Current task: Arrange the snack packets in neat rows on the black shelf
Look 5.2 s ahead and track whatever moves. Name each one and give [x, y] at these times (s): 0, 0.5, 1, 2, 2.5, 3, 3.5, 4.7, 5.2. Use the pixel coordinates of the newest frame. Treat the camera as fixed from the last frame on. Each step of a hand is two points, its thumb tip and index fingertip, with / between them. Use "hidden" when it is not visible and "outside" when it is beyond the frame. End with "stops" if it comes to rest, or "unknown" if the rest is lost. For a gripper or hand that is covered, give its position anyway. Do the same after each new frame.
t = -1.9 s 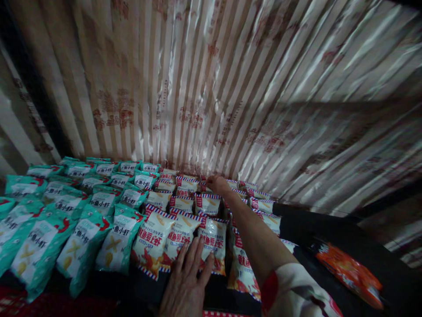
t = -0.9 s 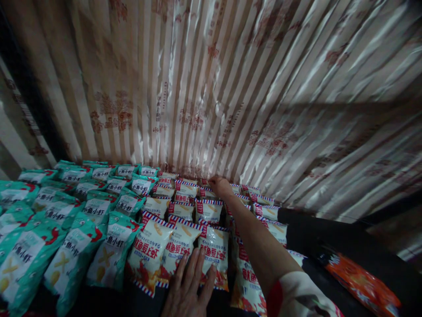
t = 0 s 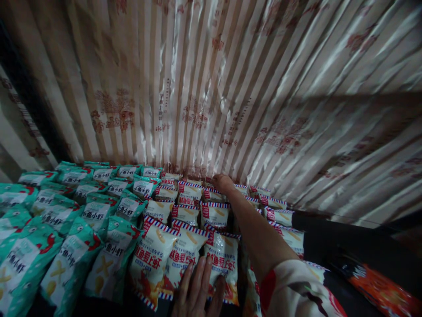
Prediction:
left hand: [218, 288]/[221, 277] [215, 289]/[221, 278] [215, 290]/[221, 277] [212, 302]/[218, 277] outside/[68, 284] [37, 281]/[44, 255] [52, 267]/[31, 243] [10, 269]/outside [25, 259]/[18, 233]
right hand: [210, 180]/[211, 182] [207, 182]/[208, 185] [206, 182]/[207, 185] [197, 172]/[196, 175] [123, 245]/[119, 221] [47, 302]/[43, 266] [56, 293]/[58, 261] [44, 299]/[25, 277] [37, 294]/[22, 271]

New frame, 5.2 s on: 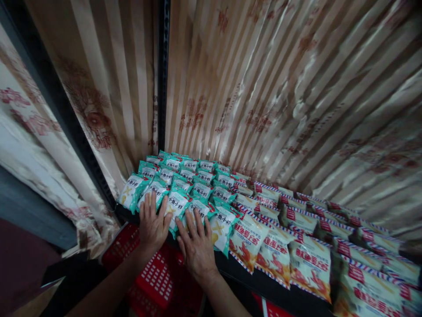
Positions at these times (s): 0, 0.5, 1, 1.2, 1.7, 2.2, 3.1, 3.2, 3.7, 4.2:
left hand: [168, 213]/[168, 197] [169, 213]/[167, 196] [176, 221]/[181, 205] [177, 221]/[180, 205] [184, 232]/[193, 219] [185, 233]/[193, 218] [288, 310]/[318, 300] outside/[335, 305] outside/[342, 309] outside
right hand: [181, 236]/[176, 220] [180, 236]/[176, 219] [180, 240]/[179, 221] [181, 240]/[179, 221] [191, 237]/[192, 217] [187, 239]/[192, 214] outside/[355, 298] outside/[383, 312] outside outside

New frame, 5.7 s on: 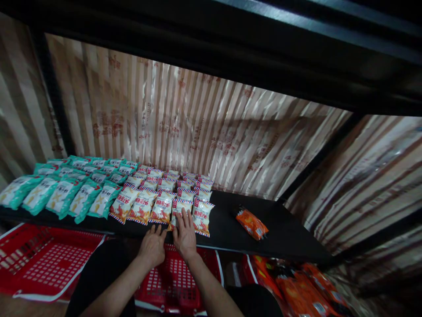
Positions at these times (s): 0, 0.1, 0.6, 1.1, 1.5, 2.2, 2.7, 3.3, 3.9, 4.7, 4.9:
left hand: [160, 249]/[165, 230] [160, 247]/[165, 230] [157, 249]/[164, 230] [157, 237]/[163, 233] [156, 237]/[162, 233] [161, 228]/[165, 230] [174, 210]/[180, 203] [173, 219]/[182, 209] [181, 224]/[188, 215] stops
right hand: [179, 228]/[177, 213] [179, 229]/[177, 213] [178, 229]/[176, 213] [180, 229]/[176, 213] [180, 229]/[176, 214] [180, 228]/[177, 213] [180, 230]/[177, 214] [180, 227]/[183, 211] [191, 190]/[187, 187] [185, 188]/[183, 191] [184, 188]/[182, 191]

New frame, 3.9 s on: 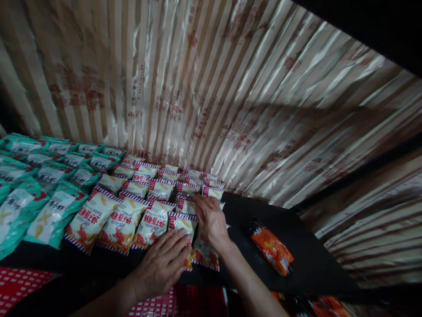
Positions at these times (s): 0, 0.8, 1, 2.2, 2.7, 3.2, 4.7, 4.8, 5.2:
left hand: [179, 262]/[192, 249] [173, 262]/[192, 245] [176, 259]/[191, 242] [174, 256]/[192, 239] [173, 255]/[191, 239] [174, 250]/[190, 238] stops
right hand: [197, 205]/[191, 198] [188, 199]/[184, 202] [186, 198]/[183, 203] [189, 182]/[187, 184] [188, 182]/[187, 185] [194, 175]/[192, 175] [190, 173]/[188, 175] stops

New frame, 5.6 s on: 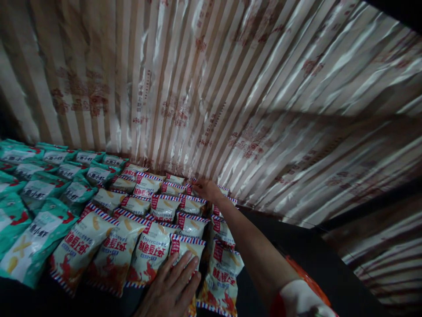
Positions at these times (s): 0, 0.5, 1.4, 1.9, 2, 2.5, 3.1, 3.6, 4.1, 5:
cream shrimp snack packet with striped edges: hidden [195, 181] [193, 179] [194, 177] [195, 177] [193, 176] [189, 178] [189, 179] [191, 181] [211, 190]
left hand: [189, 291]/[201, 275] [196, 282]/[199, 273] unknown
right hand: [194, 186]/[195, 189] [199, 182]/[200, 182] [198, 181]/[197, 181] [197, 177]/[197, 180] [198, 176]/[198, 178] [196, 173]/[196, 176] [193, 176]/[194, 178] [192, 178]/[193, 180] [193, 177]/[193, 181] [239, 199]/[233, 197]

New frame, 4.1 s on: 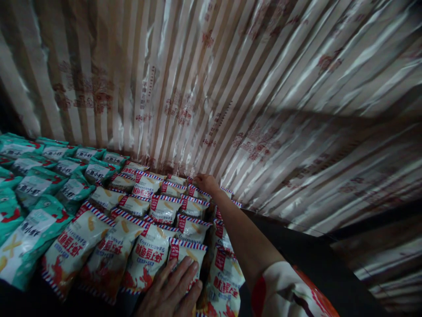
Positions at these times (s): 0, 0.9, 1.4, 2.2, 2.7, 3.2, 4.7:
cream shrimp snack packet with striped edges: [193, 182] [214, 193] hidden hidden hidden hidden hidden
cream shrimp snack packet with striped edges: hidden [231, 196] [231, 196] [221, 192] stops
left hand: [189, 294]/[199, 283] [202, 288]/[218, 269] [221, 202]/[225, 198] [215, 189]/[216, 192] [213, 189]/[213, 191] [212, 191]/[211, 193] [215, 193]/[212, 196]
right hand: [195, 178]/[195, 182] [243, 203]/[236, 200] [246, 208]/[234, 210] [240, 205]/[226, 211] [240, 205]/[226, 208] [239, 206]/[224, 209] [230, 228]/[228, 218]

